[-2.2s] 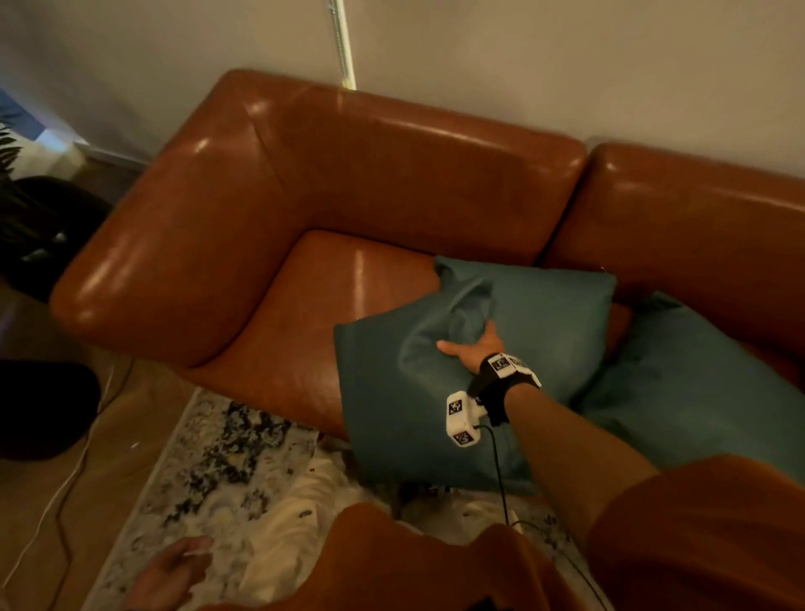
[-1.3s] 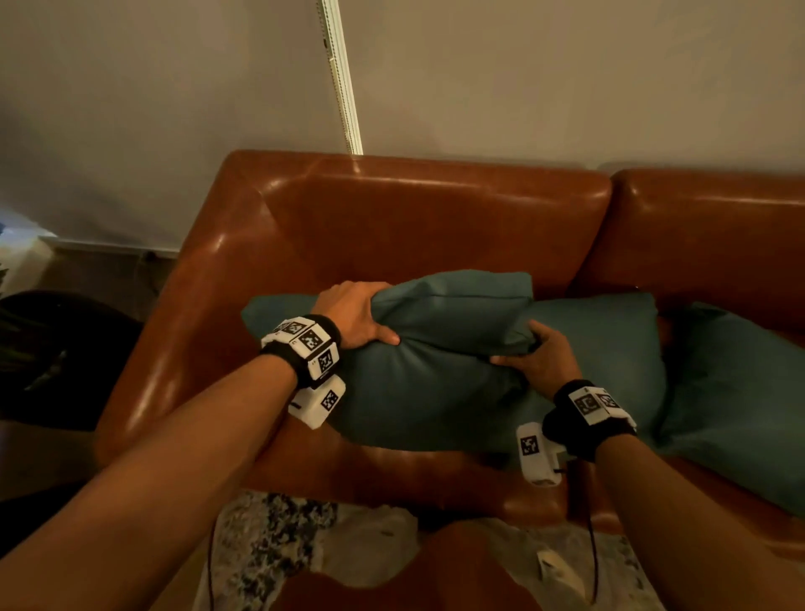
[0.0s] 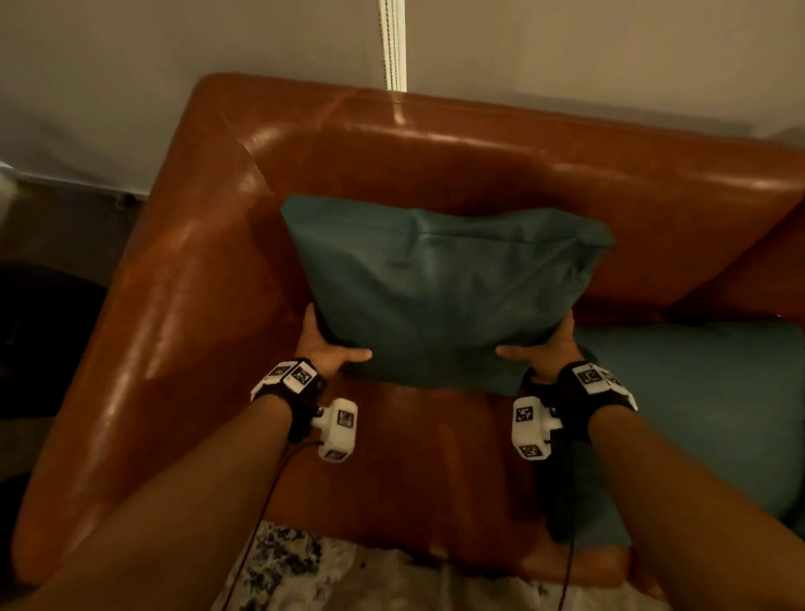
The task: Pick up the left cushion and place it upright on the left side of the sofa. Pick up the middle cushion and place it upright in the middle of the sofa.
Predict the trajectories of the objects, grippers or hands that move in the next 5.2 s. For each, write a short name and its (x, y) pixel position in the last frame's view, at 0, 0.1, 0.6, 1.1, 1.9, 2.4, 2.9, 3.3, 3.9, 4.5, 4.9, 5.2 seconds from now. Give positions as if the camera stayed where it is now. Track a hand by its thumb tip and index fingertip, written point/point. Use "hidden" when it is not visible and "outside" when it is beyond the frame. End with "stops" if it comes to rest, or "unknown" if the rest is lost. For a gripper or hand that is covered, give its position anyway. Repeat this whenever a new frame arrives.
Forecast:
teal square cushion: (440, 292) (442, 293) (446, 273) (447, 266) (409, 284) stops
teal square cushion: (704, 409) (704, 409) (704, 409) (704, 409) (692, 425) (711, 435) (721, 409) (747, 451) outside outside (780, 333) (728, 320)
left hand: (369, 355)/(314, 305) (372, 344)/(322, 294) (376, 326)/(341, 280) (383, 316)/(373, 310) (415, 352)/(393, 342) (597, 545)/(551, 447) (648, 467)/(655, 398) outside (743, 420)/(682, 347) (780, 331)/(739, 275) (705, 392)/(634, 368) (677, 341)/(618, 341)
right hand: (499, 350)/(558, 300) (496, 349)/(555, 304) (483, 350)/(528, 315) (502, 318)/(512, 330) (586, 388)/(608, 348) outside outside outside outside outside outside outside/(804, 376)

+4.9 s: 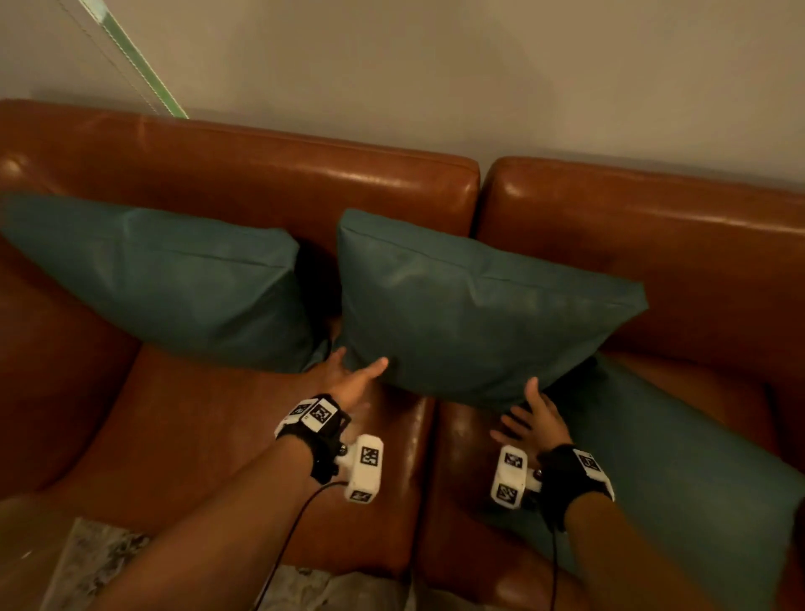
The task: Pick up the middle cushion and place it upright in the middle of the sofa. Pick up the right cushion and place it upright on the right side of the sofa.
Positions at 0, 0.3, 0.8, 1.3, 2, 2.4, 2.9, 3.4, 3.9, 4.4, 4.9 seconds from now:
teal square cushion: (472, 315) (442, 306) (450, 301) (439, 308) stops
teal square cushion: (679, 479) (679, 479) (679, 479) (679, 479) (702, 387) (723, 389) (750, 410) (687, 363) (659, 339) (660, 350) (680, 351)
left hand: (383, 363)/(349, 347) (377, 321)/(364, 328) (385, 310)/(367, 323) (427, 382)/(408, 384) (695, 572)/(587, 439) (689, 505)/(646, 371) (789, 414)/(761, 371) (696, 414)/(636, 405) (622, 386)/(612, 387) (630, 384)/(595, 388) (699, 421)/(626, 373)
right hand: (524, 377)/(534, 391) (498, 338)/(515, 357) (508, 326)/(518, 348) (541, 494)/(532, 457) outside outside outside outside outside/(757, 400) outside/(793, 418) outside

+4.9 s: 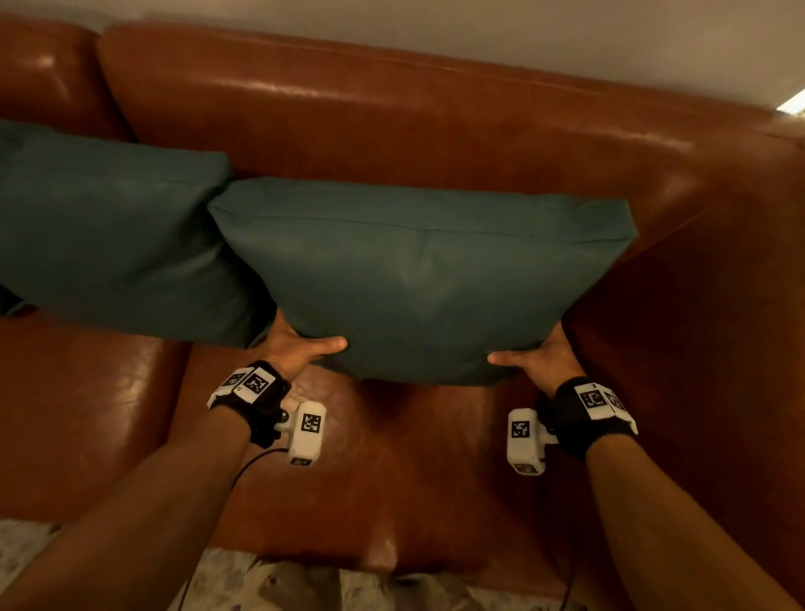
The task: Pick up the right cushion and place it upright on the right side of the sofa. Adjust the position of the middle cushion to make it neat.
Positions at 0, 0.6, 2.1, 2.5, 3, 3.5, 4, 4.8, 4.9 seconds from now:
teal square cushion: (119, 236) (119, 236) (119, 236) (119, 236) (119, 236) (128, 227) (144, 226) (159, 225) (163, 228)
teal square cushion: (421, 277) (464, 282) (481, 294) stops
left hand: (352, 346)/(315, 299) (385, 351)/(345, 296) (289, 362)/(291, 357) (47, 412)/(65, 405) outside outside outside (33, 257)/outside (36, 261)/outside
right hand: (489, 363)/(527, 308) (525, 369)/(573, 336) (412, 415)/(413, 415) (210, 401)/(244, 391) (86, 312)/(192, 286) (143, 286)/(212, 242) (145, 268)/(218, 232) (154, 292)/(243, 245) (157, 294)/(249, 258)

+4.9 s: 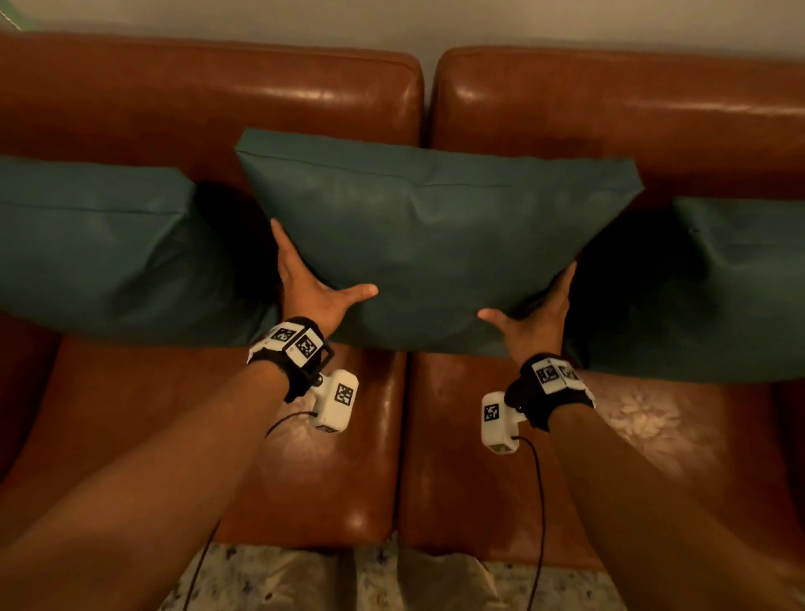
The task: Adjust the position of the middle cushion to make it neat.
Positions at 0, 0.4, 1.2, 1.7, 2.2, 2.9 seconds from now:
teal square cushion: (119, 252) (119, 252) (119, 252) (119, 252) (119, 252) (151, 219)
teal square cushion: (430, 246) (427, 240) (429, 239) (430, 241) (459, 251) (459, 251)
left hand: (374, 287)/(277, 230) (327, 283)/(321, 297) (328, 248)/(329, 270) (332, 274)/(325, 285) (136, 351)/(144, 354) (34, 272)/outside
right hand: (482, 311)/(572, 269) (537, 297)/(502, 316) (529, 260)/(503, 286) (506, 306)/(489, 333) (250, 370)/(283, 347) (141, 277)/(240, 234)

